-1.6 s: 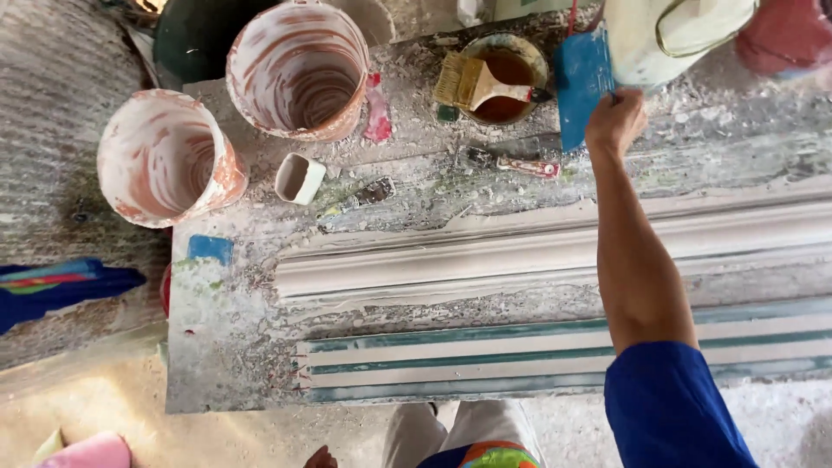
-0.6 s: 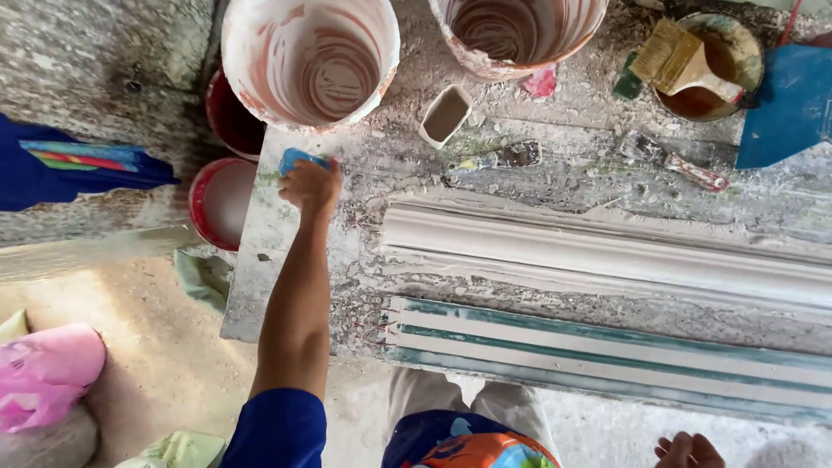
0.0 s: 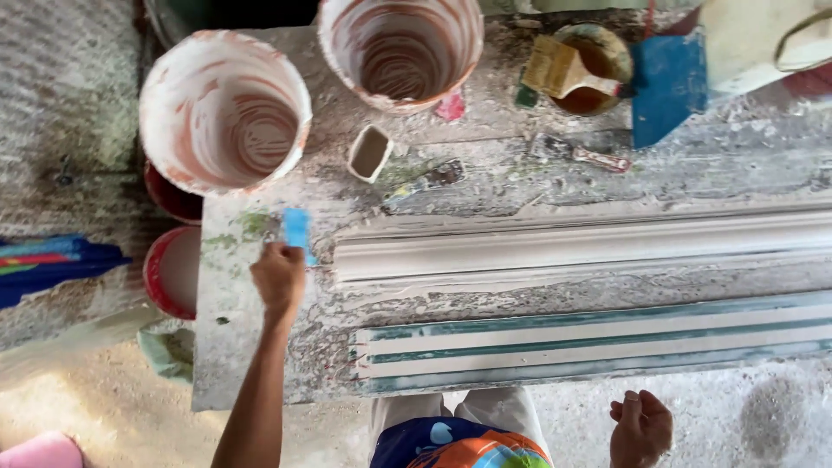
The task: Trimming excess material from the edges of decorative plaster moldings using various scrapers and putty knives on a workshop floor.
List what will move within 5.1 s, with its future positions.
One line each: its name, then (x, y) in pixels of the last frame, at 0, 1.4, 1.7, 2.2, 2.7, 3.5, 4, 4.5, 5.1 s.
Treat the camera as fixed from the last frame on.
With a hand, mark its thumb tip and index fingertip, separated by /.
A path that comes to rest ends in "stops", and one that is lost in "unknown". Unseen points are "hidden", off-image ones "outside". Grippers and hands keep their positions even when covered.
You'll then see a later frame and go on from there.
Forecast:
small blue plastic scraper: (296, 230) (481, 119) stops
putty knife with yellow and black handle: (425, 183) (281, 274) (286, 387) (305, 361) (294, 358) (287, 375) (308, 359) (306, 357) (241, 408)
putty knife with red handle: (580, 153) (521, 238) (336, 372) (264, 365) (234, 435) (242, 409) (271, 426) (268, 377) (240, 392)
left hand: (294, 249)/(296, 250) (301, 298)/(286, 298) (295, 401)/(289, 401) (305, 387)/(311, 386) (295, 391)/(305, 385) (287, 399)/(295, 396) (309, 386)/(327, 394) (309, 386)/(327, 394) (232, 439)/(247, 435)
right hand: (632, 391)/(637, 390) (535, 271)/(538, 256) (358, 387)/(342, 367) (268, 384)/(272, 365) (233, 455)/(253, 436) (252, 434)/(257, 396) (274, 443)/(277, 410) (280, 414)/(285, 383) (243, 415)/(258, 379)

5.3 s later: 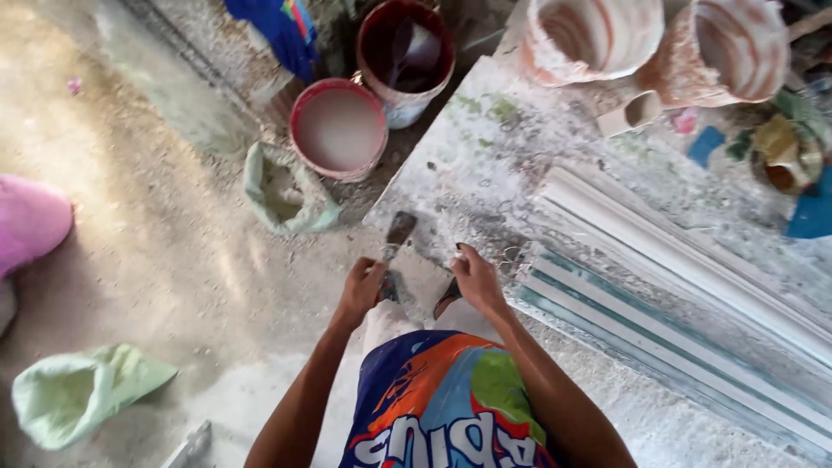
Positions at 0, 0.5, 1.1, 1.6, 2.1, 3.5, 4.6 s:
putty knife with yellow and black handle: (394, 242) (407, 237) (413, 243) (432, 245) (335, 242) (280, 334) (384, 253)
putty knife with red handle: (458, 255) (422, 250) (413, 254) (501, 260) (458, 196) (394, 152) (418, 250)
left hand: (385, 260)/(384, 268) (393, 249)/(389, 254) (391, 253)/(386, 262) (422, 275)/(416, 276) (347, 271)/(346, 273) (299, 353)/(304, 357) (370, 275)/(369, 281)
right hand: (449, 259)/(455, 245) (430, 256)/(441, 248) (417, 260)/(423, 255) (497, 261)/(497, 253) (478, 214)/(469, 202) (413, 167)/(421, 168) (415, 265)/(418, 262)

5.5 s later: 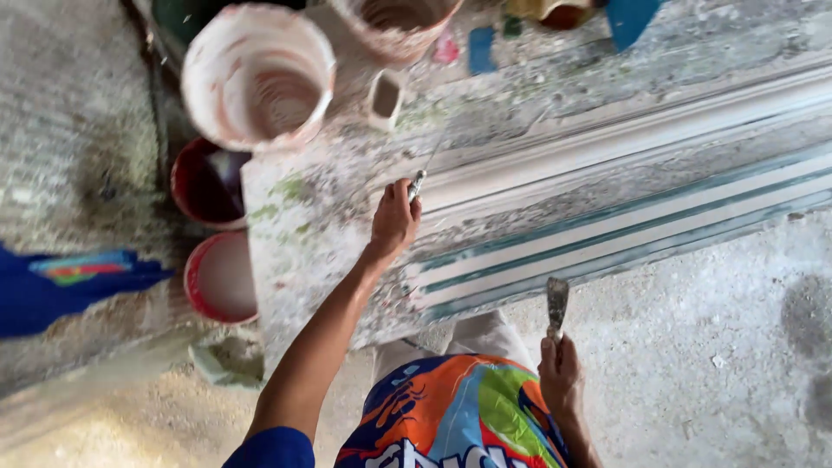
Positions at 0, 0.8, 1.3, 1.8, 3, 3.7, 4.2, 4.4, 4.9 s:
putty knife with yellow and black handle: (417, 183) (452, 84) stops
putty knife with red handle: (556, 309) (607, 253) (551, 217) (515, 199) (406, 224) (418, 217) (397, 228) (466, 234) (404, 240)
right hand: (549, 343)/(544, 353) (619, 278)/(617, 274) (558, 228)/(550, 220) (528, 206)/(525, 203) (425, 237)/(420, 222) (439, 231)/(446, 231) (409, 234)/(417, 236) (460, 241)/(464, 238) (409, 231)/(416, 228)

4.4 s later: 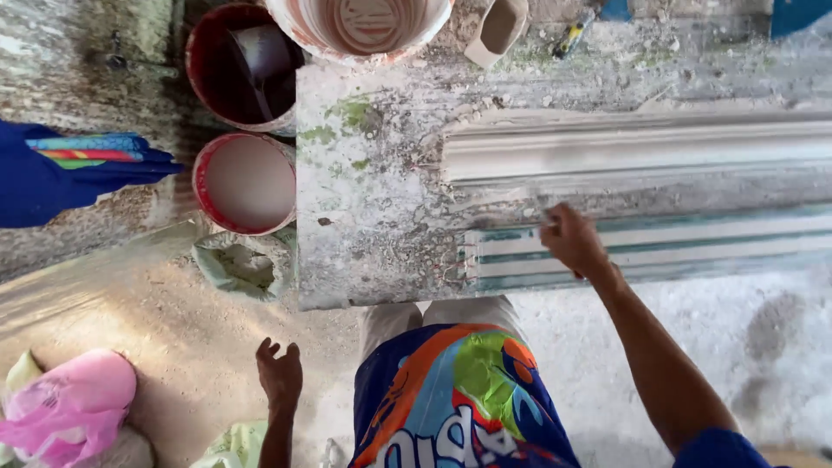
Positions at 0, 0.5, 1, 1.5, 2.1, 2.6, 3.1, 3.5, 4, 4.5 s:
putty knife with red handle: (546, 216) (472, 203) (634, 188) (671, 181) (665, 175) (668, 179) outside outside (799, 172) (820, 168)
left hand: (294, 343)/(268, 338) (283, 302)/(263, 294) (299, 277)/(281, 263) (427, 227)/(406, 206) (605, 161)/(612, 129) (630, 163)/(634, 132) (706, 169)/(730, 119) (706, 183)/(735, 125) (753, 174)/(765, 111) (795, 168)/(810, 107)
right hand: (538, 222)/(541, 219) (482, 196)/(486, 192) (638, 181)/(621, 189) (673, 180)/(657, 183) (670, 169)/(662, 169) (674, 173)/(663, 172) outside/(828, 173) outside (802, 169)/(789, 167) outside/(806, 166)

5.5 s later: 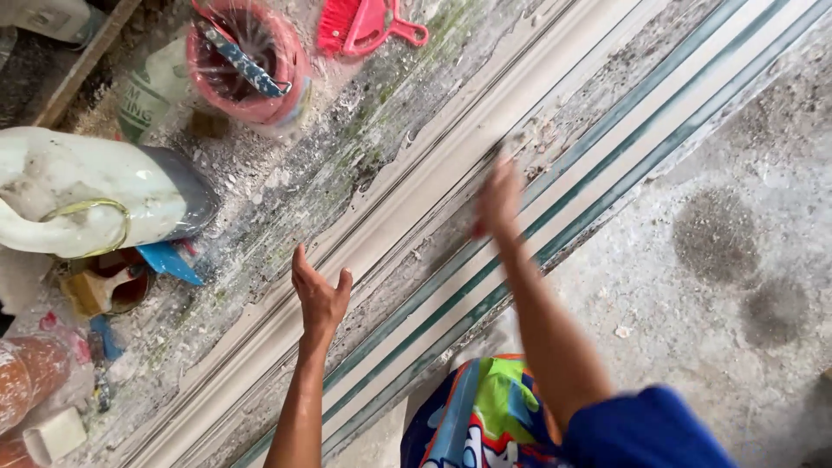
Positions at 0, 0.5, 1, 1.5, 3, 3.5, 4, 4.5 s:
putty knife with red handle: (499, 162) (536, 127) (563, 93) (564, 103) (633, 45) outside outside outside
left hand: (347, 273)/(301, 246) (334, 298)/(288, 278) (351, 271)/(300, 259) (451, 175)/(397, 154) (436, 215)/(391, 210) (535, 104)/(482, 95) (611, 17)/outside (611, 13)/(555, 2)
right hand: (507, 175)/(495, 176) (525, 134)/(518, 144) (565, 92)/(559, 97) (568, 106)/(562, 107) (617, 83)/(625, 63) outside outside outside

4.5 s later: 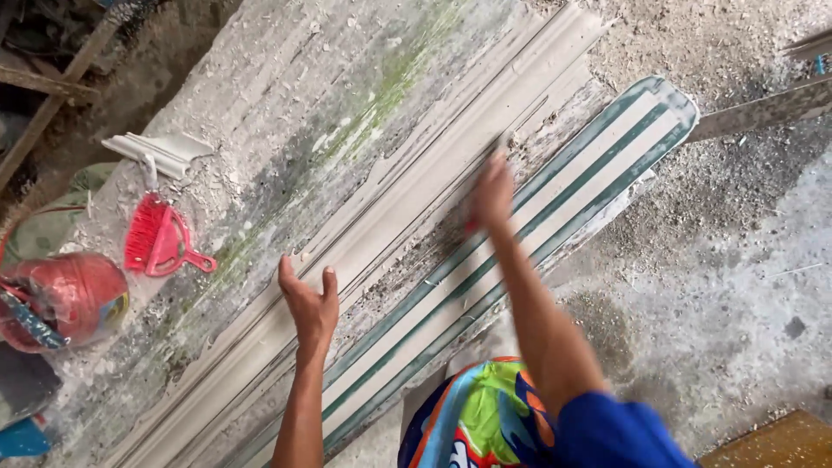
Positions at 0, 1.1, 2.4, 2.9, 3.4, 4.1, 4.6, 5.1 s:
putty knife with red handle: (497, 157) (624, 49) (581, 84) (606, 72) (592, 100) (445, 215) (519, 154) (383, 275)
left hand: (332, 272)/(287, 259) (354, 278)/(307, 274) (434, 402)/(406, 420) (479, 389)/(449, 408) (496, 380)/(468, 397) (494, 404)/(470, 427) (519, 422)/(500, 444) (513, 419)/(495, 439)
right hand: (491, 164)/(483, 175) (624, 53)/(605, 63) (610, 70)/(561, 84) (602, 87)/(605, 94) (621, 90)/(592, 84) (474, 209)/(451, 216) (536, 158)/(518, 158) (406, 260)/(392, 267)

